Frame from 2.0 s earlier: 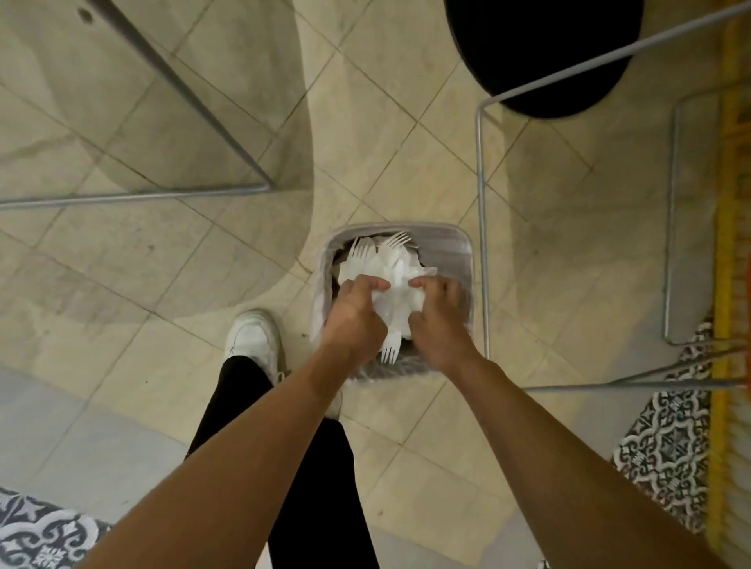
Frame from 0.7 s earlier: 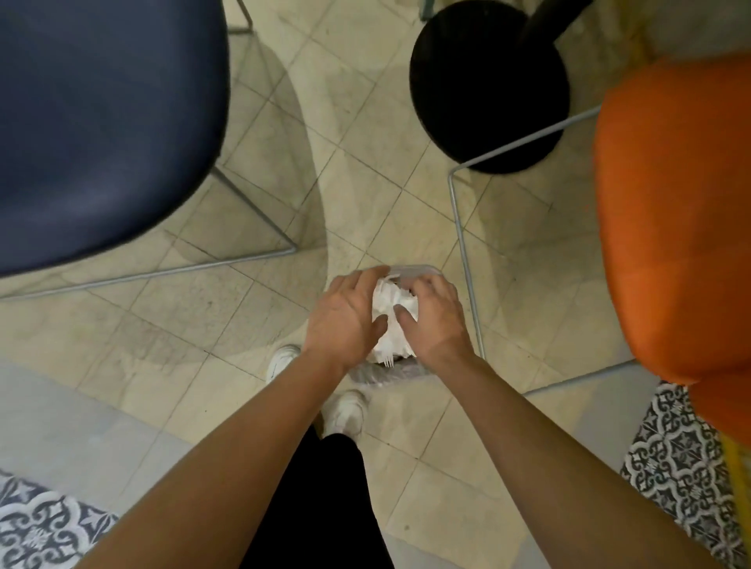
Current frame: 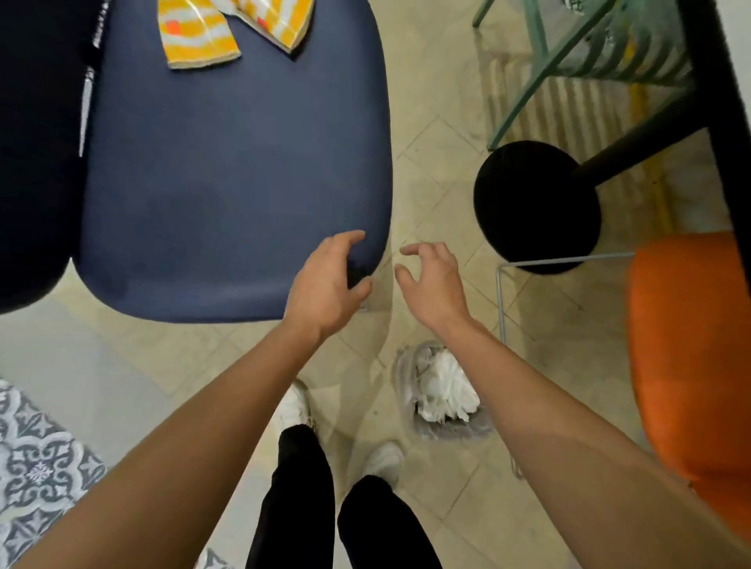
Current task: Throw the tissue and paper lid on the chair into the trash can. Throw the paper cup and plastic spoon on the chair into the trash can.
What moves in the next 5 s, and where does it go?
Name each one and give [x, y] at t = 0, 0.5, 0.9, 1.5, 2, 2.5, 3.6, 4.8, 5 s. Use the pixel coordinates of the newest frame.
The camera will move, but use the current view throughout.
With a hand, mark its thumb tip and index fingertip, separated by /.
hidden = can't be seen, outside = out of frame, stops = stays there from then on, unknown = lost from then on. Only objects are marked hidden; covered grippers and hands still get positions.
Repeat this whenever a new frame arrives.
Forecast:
flattened yellow striped paper cup with red logo: [195, 29] [195, 29] [195, 29] [195, 29] [200, 25] [196, 25] [174, 29] [148, 59] [150, 63]
flattened yellow striped paper cup: [278, 16] [278, 16] [278, 16] [278, 16] [276, 21] outside [214, 36] [176, 49] [177, 53]
white plastic spoon: [238, 13] [238, 13] [238, 13] [238, 13] [238, 13] [238, 13] [238, 13] [209, 21] [206, 20]
round white paper lid: hidden hidden hidden hidden hidden hidden outside [202, 42] [201, 43]
left hand: [367, 274]/[358, 228] [272, 171]/[252, 129] [258, 119]/[238, 81] [206, 24]/outside [208, 28]/outside [208, 26]/[170, 8] [185, 30]/[185, 36] [162, 67]/[149, 63] [165, 71]/[153, 72]
right hand: [399, 265]/[402, 250] [303, 168]/[317, 152] [295, 119]/[304, 104] [259, 11]/outside [272, 43]/outside outside outside/[200, 30] [197, 59]/[213, 22] [192, 56]/[209, 29]

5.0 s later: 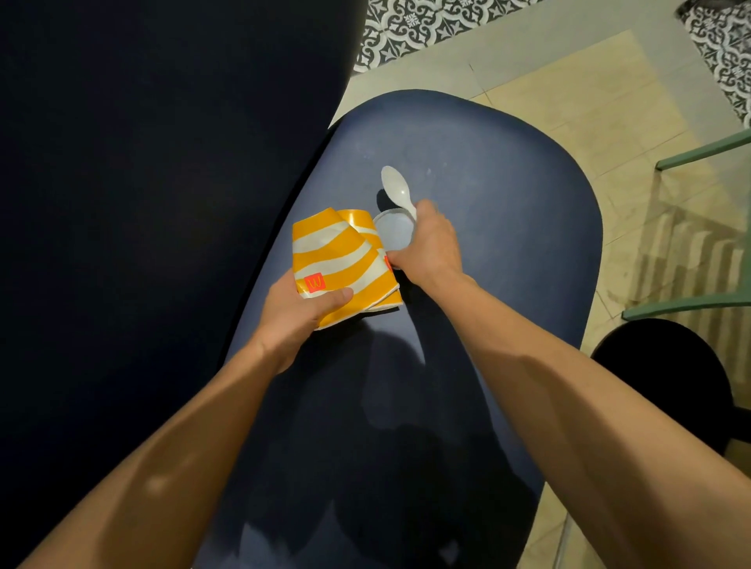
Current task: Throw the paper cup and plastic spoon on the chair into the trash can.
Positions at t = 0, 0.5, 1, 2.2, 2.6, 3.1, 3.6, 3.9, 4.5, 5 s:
flattened yellow striped paper cup with red logo: [336, 265] [355, 274] [428, 371] outside outside outside outside outside stops
flattened yellow striped paper cup: [366, 246] [387, 253] [462, 346] outside hidden hidden hidden hidden hidden hidden
white plastic spoon: [410, 206] [453, 225] [537, 352] outside outside outside outside outside stops
round white paper lid: [394, 231] [428, 260] [502, 382] outside outside hidden hidden hidden hidden outside
left hand: [351, 289]/[333, 263] [373, 300]/[353, 269] [434, 390]/[423, 353] outside outside outside outside outside outside outside
right hand: [379, 246]/[409, 215] [434, 239]/[444, 239] [518, 357]/[525, 361] outside outside outside outside outside outside outside

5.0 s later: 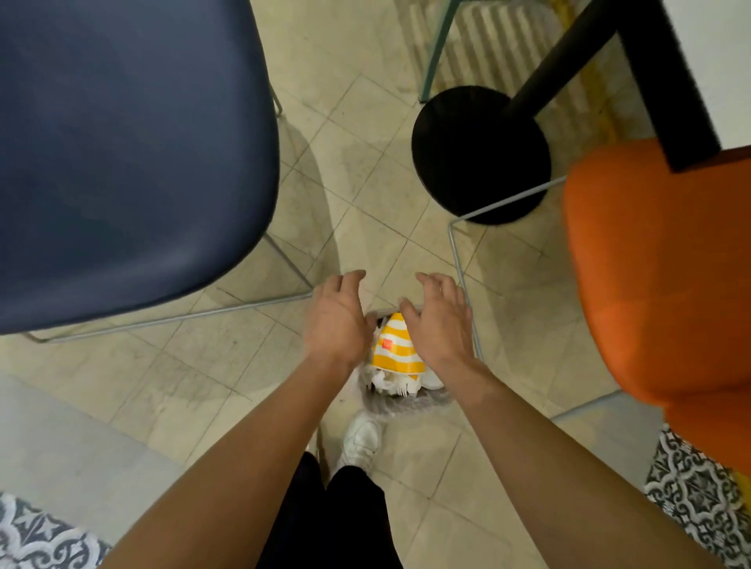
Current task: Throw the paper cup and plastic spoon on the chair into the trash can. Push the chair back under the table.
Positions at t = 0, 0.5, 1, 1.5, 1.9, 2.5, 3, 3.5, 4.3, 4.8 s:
blue padded chair: [123, 152] [123, 152] [123, 152] [123, 152] [123, 152] [123, 152] [123, 152] [123, 152] [123, 152] [50, 50]
left hand: [373, 306]/[359, 264] [282, 209]/[248, 140] unknown
right hand: [403, 295]/[419, 268] [340, 198]/[373, 156] unknown

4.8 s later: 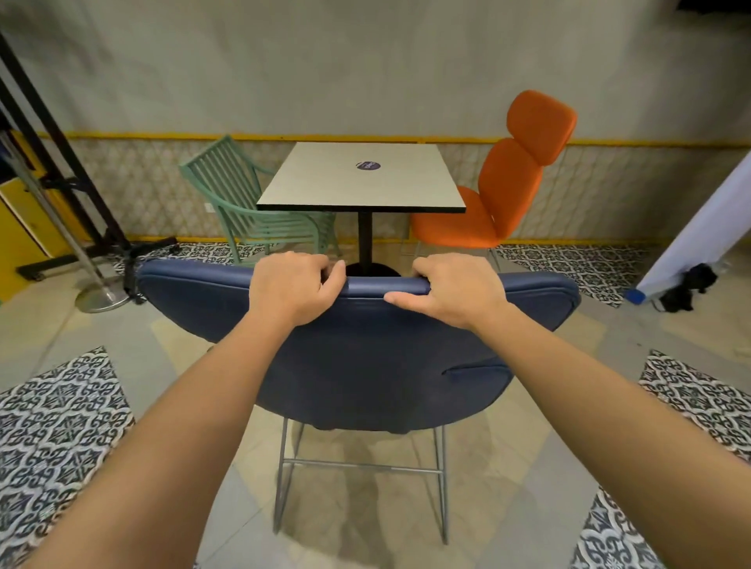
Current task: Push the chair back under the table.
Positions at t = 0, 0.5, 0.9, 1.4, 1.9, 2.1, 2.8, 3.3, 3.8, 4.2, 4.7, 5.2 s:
blue padded chair: [366, 350] [369, 334] [372, 312] [368, 272] [375, 252] [374, 252] [367, 244] [365, 231] [366, 227] [362, 227] [367, 226] [370, 228]
left hand: [340, 259]/[318, 286] [351, 246]/[331, 268] [355, 224]/[336, 245] [358, 189]/[341, 207] [368, 176]/[353, 189] [358, 176]/[345, 190] [328, 167]/[317, 180] [328, 158]/[319, 170] [332, 156]/[323, 168] [325, 155]/[312, 168] [319, 154]/[311, 167] [320, 153]/[314, 161]
right hand: [388, 291]/[427, 289] [397, 275]/[435, 269] [397, 249]/[433, 246] [404, 191]/[422, 207] [417, 172]/[425, 187] [416, 172]/[427, 190] [409, 163]/[421, 184] [402, 153]/[414, 172] [405, 151]/[415, 170] [410, 155]/[418, 173] [411, 152]/[417, 170] [408, 155]/[413, 169]

